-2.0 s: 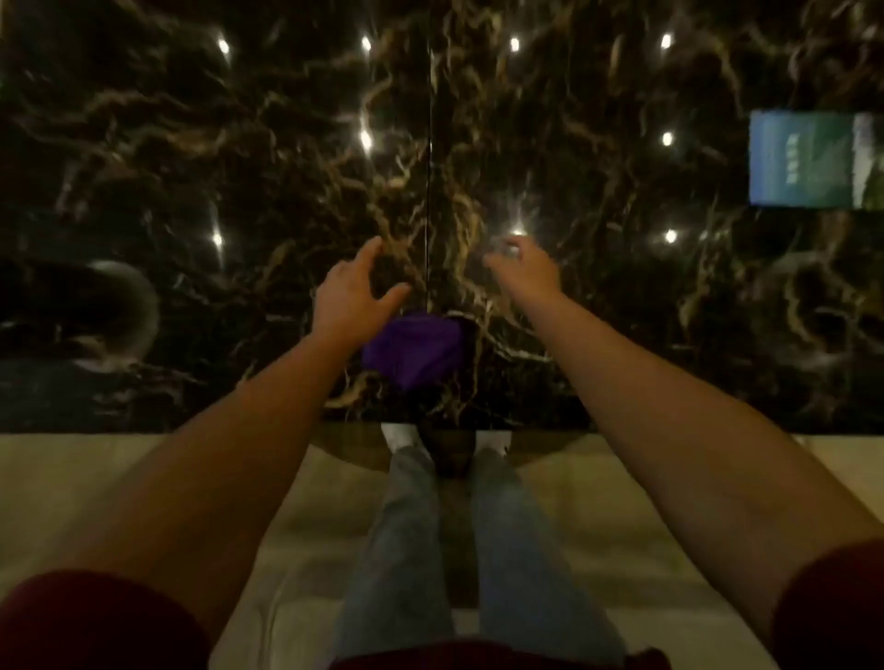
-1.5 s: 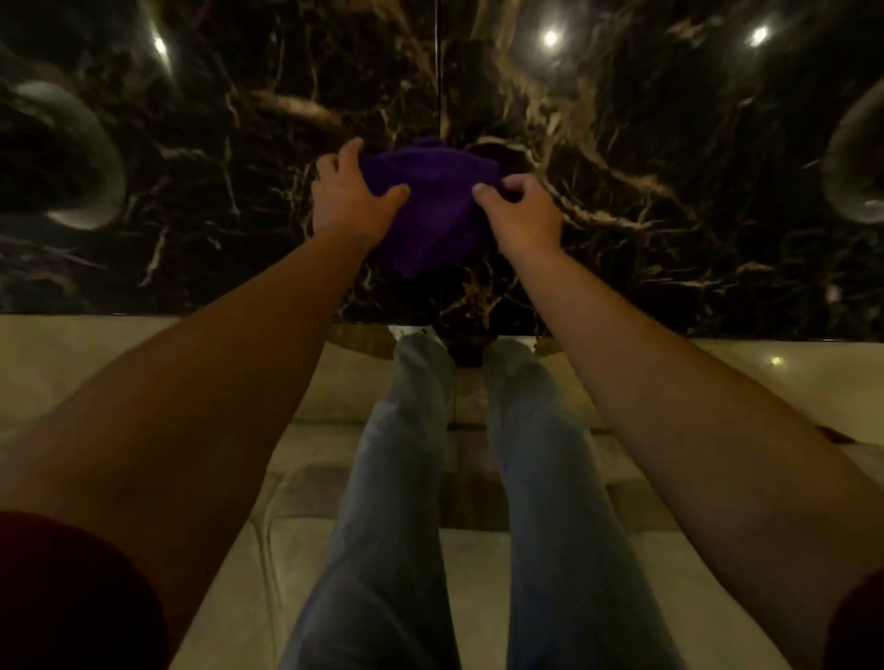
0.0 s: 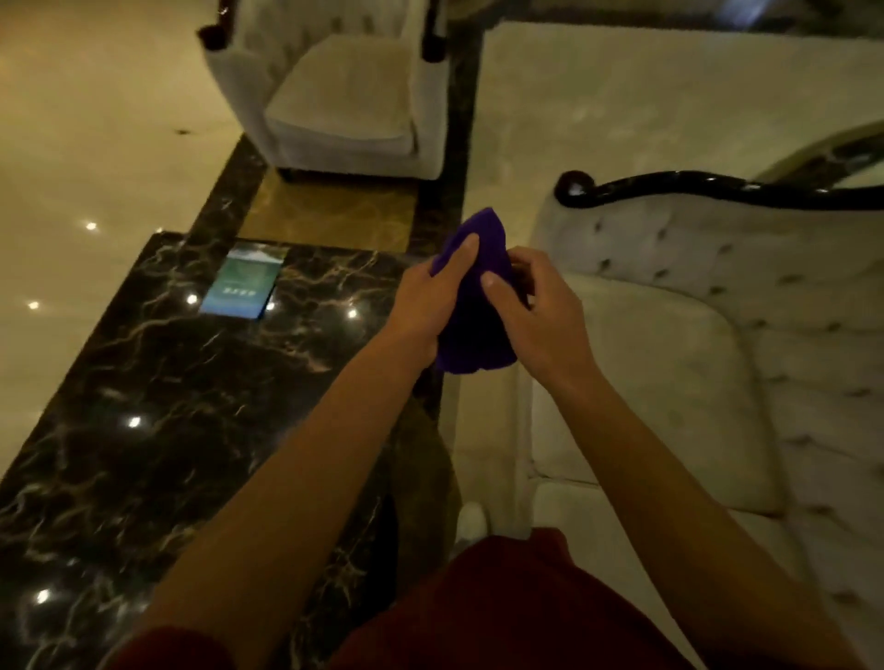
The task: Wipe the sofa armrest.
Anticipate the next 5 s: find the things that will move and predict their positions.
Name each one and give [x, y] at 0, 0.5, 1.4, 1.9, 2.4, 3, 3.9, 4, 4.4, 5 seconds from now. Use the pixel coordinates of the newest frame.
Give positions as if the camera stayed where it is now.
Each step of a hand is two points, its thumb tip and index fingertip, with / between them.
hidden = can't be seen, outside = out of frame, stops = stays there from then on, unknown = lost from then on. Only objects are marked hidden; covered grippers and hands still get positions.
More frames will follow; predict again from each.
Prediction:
purple cloth: [474, 297] [615, 247] [611, 164] [567, 176] [569, 176] [576, 173] [674, 184] [642, 181] [663, 180] [707, 181]
left hand: [480, 245]/[485, 267] [630, 212]/[612, 220] [540, 166]/[532, 175] [547, 185]/[547, 203] [548, 187]/[543, 205] [547, 189]/[542, 205] [576, 171]/[578, 174] [582, 173]/[579, 181] [600, 173]/[603, 176] [644, 172]/[632, 187]
right hand: [488, 271]/[501, 254] [598, 240]/[637, 203] [610, 148]/[626, 149] [558, 182]/[570, 171] [569, 176]/[578, 172] [580, 165]/[589, 165] [674, 156]/[684, 170] [638, 162]/[645, 173] [663, 163]/[667, 169] [708, 162]/[709, 172]

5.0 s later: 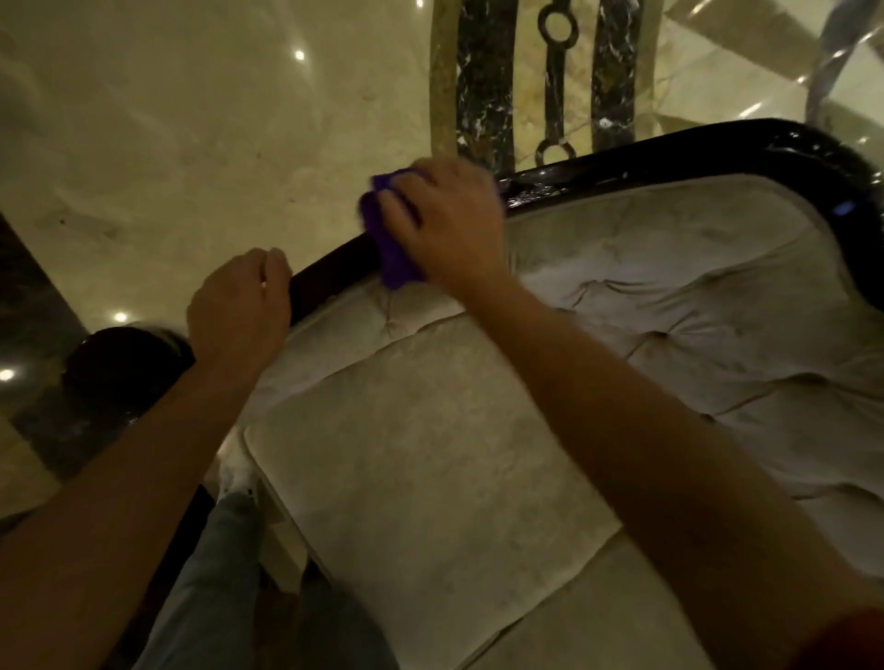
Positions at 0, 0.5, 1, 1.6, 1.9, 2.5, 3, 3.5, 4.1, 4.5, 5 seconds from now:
purple cloth: [414, 225] [504, 195] [459, 209] [585, 170] [760, 151] [843, 179] outside outside [831, 171] [801, 162] outside
left hand: [267, 251]/[270, 280] [283, 238]/[290, 259] [279, 240]/[287, 270] [386, 197]/[371, 233] [476, 192]/[444, 188] [687, 119]/[637, 137] [692, 118]/[628, 144] [695, 120]/[628, 147] [696, 122]/[635, 145] [687, 122]/[632, 142] [686, 123]/[627, 145]
right hand: [392, 193]/[407, 195] [497, 159]/[510, 169] [442, 170]/[458, 186] [583, 130]/[590, 145] [734, 99]/[728, 100] [843, 97]/[819, 110] outside outside [850, 113]/[839, 137] [836, 111]/[825, 131] outside

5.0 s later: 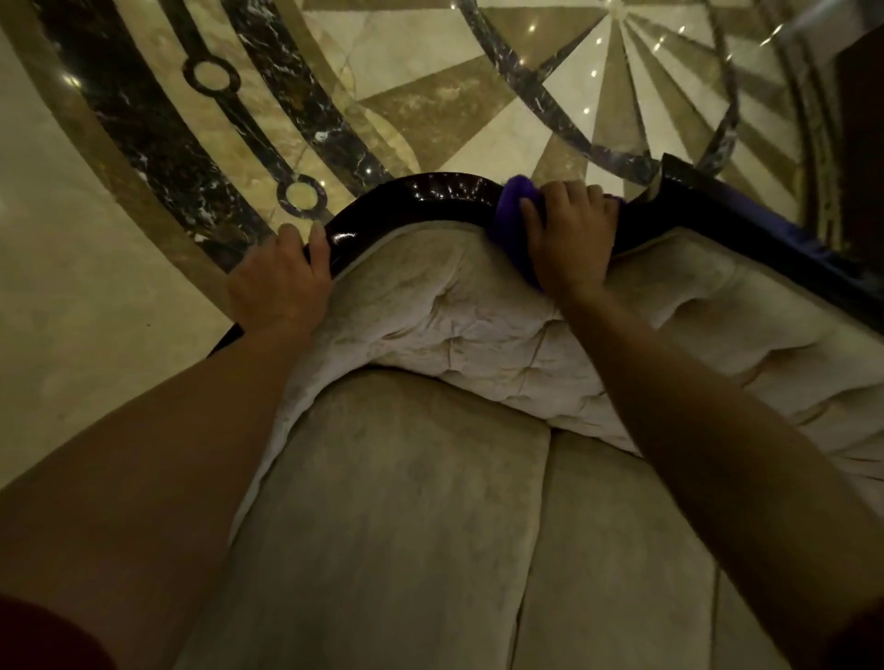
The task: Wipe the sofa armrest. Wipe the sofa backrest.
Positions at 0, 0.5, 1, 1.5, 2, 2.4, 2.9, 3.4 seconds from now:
purple cloth: [533, 231] [442, 460] outside outside outside outside outside outside
left hand: [314, 227]/[291, 254] [324, 327]/[319, 311] outside/[727, 645] outside outside outside outside outside
right hand: [529, 200]/[546, 202] [447, 410]/[451, 425] [746, 647]/outside outside outside outside outside outside

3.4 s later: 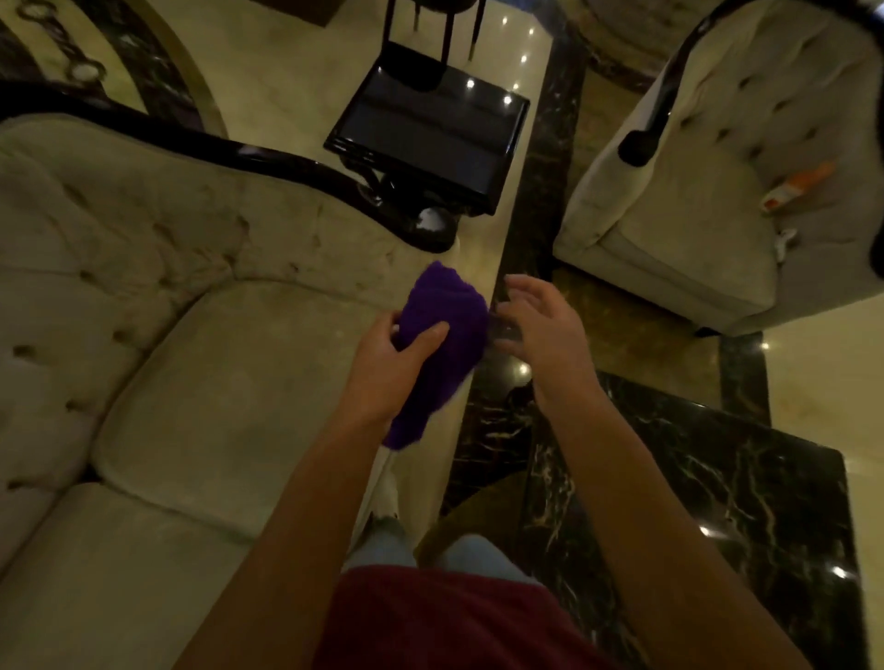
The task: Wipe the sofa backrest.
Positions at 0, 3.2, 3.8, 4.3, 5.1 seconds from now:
purple cloth: [439, 345] [421, 214] [326, 165] [304, 168] [222, 147]
left hand: [446, 323]/[427, 313] [330, 216]/[321, 241] [276, 198]/[261, 224] [202, 204]/[200, 224] [108, 180]/[115, 197]
right hand: [493, 305]/[501, 274] [389, 218]/[398, 202] [302, 160]/[314, 137] [293, 186]/[278, 155] [217, 161]/[187, 129]

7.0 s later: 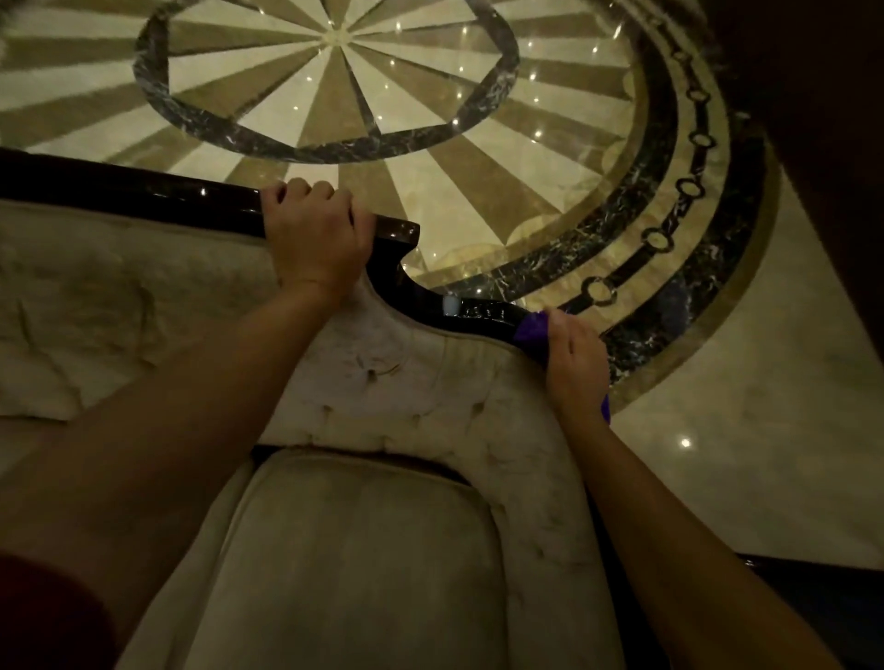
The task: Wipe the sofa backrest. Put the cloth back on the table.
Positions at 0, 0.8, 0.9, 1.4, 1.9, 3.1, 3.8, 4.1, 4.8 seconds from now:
purple cloth: [555, 352] [416, 272] [414, 280] [491, 306] [520, 329] [585, 414] outside outside hidden
left hand: [354, 199]/[340, 228] [349, 192]/[336, 214] [349, 194]/[337, 214] [347, 191]/[338, 214] [346, 193]/[336, 215] [354, 206]/[341, 207] [438, 646]/[468, 644] outside unknown
right hand: [556, 319]/[551, 310] [430, 212]/[403, 227] [423, 225]/[400, 242] [428, 270]/[425, 285] [473, 285]/[483, 291] [593, 384]/[611, 396] [543, 581]/[522, 601] outside unknown

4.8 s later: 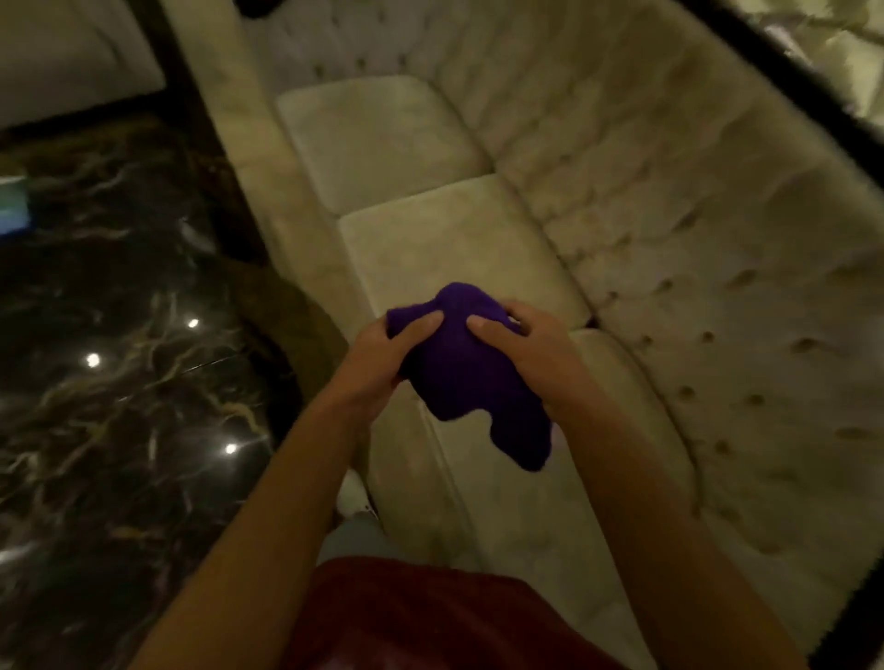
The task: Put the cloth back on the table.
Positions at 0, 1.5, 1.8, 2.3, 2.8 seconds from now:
purple cloth: [470, 366] [129, 332] [177, 363] [171, 361] [170, 356]
left hand: [444, 316]/[437, 310] [94, 348]/[99, 361] [156, 380]/[162, 394] [178, 361]/[159, 377] [162, 366]/[155, 377]
right hand: [470, 319]/[471, 312] [109, 315]/[120, 318] [161, 351]/[177, 351] [168, 352]/[147, 352] [178, 340]/[157, 345]

